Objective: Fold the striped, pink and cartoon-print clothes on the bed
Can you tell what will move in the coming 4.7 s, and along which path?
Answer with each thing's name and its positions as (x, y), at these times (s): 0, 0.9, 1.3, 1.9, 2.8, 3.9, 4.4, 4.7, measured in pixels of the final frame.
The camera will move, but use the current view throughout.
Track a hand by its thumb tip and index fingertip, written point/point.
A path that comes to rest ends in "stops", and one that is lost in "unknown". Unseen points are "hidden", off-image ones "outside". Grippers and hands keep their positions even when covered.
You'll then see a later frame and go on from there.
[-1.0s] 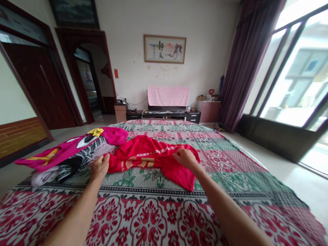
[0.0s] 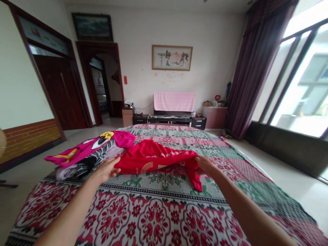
red T-shirt with gold print: (160, 148) (169, 110) (162, 156) (170, 104) (172, 143) (174, 157) (166, 119) (170, 120)

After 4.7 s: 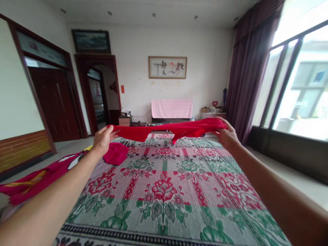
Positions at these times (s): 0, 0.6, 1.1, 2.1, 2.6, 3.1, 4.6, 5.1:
red T-shirt with gold print: (167, 129) (170, 162) (167, 165) (168, 169) (168, 168) (166, 168) (170, 168) (169, 168)
left hand: (114, 127)/(113, 127) (114, 173)/(114, 179) (115, 176)/(113, 184) (115, 177)/(114, 179) (132, 188)/(132, 192) (131, 187)/(131, 191) (150, 180)/(151, 177) (150, 180)/(152, 177)
right hand: (214, 125)/(215, 119) (228, 179)/(221, 168) (237, 175)/(231, 168) (233, 190)/(234, 193) unknown

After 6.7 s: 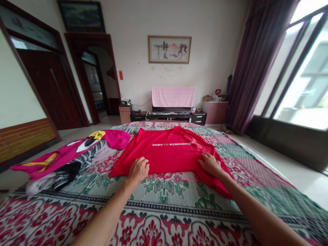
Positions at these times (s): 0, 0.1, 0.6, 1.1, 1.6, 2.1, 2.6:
left hand: (147, 164)/(148, 161) (140, 165)/(141, 163) (119, 175)/(122, 170) (117, 171)/(120, 170) (119, 171)/(120, 171) (119, 172)/(121, 172) (115, 175)/(120, 172)
right hand: (199, 159)/(200, 155) (198, 161)/(199, 156) (193, 176)/(191, 169) (194, 170)/(191, 173) (221, 162)/(222, 159) (224, 166)/(224, 161) (202, 170)/(199, 170)

